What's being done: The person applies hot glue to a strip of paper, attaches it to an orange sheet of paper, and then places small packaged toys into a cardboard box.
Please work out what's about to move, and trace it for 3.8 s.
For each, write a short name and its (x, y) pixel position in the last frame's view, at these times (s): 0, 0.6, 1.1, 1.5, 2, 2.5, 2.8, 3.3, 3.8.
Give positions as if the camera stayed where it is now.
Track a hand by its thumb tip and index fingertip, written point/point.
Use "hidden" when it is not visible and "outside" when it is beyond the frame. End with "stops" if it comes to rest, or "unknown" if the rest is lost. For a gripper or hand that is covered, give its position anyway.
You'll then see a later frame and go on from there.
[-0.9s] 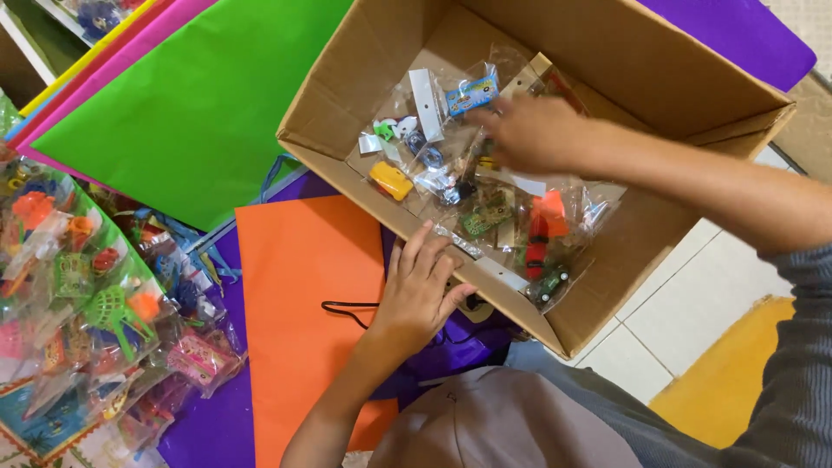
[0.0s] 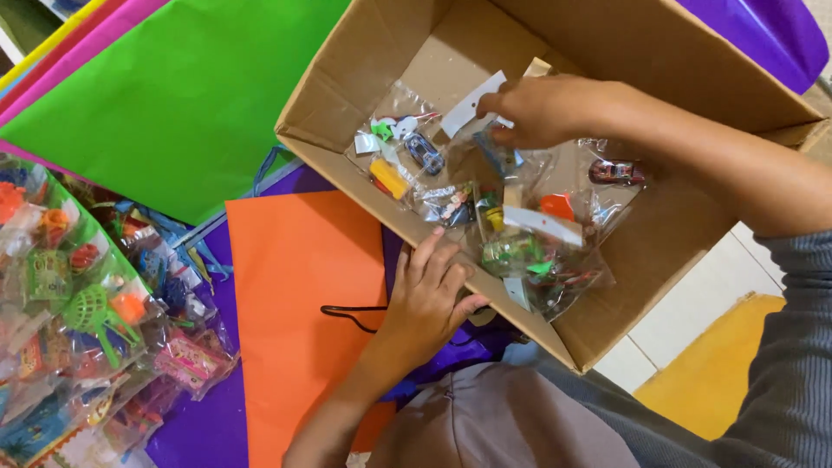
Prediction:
clear packet with green and white toys: (387, 131) (406, 140) (423, 137) (441, 172) (421, 222) (379, 328) (373, 392) (380, 399) (376, 406)
left hand: (489, 295)/(464, 274) (489, 301)/(466, 273) (486, 299)/(462, 275) (487, 299)/(463, 275) (470, 293)/(457, 255) (412, 324)/(382, 269) (405, 360)/(373, 326) (406, 373)/(401, 359) (364, 389)/(344, 341)
right hand: (500, 136)/(487, 114) (440, 186)/(420, 174) (434, 173)/(421, 166) (448, 206)/(434, 191) (434, 203)/(416, 202) (406, 269)/(380, 256) (412, 370)/(372, 356) (406, 370)/(390, 349) (408, 377)/(387, 379)

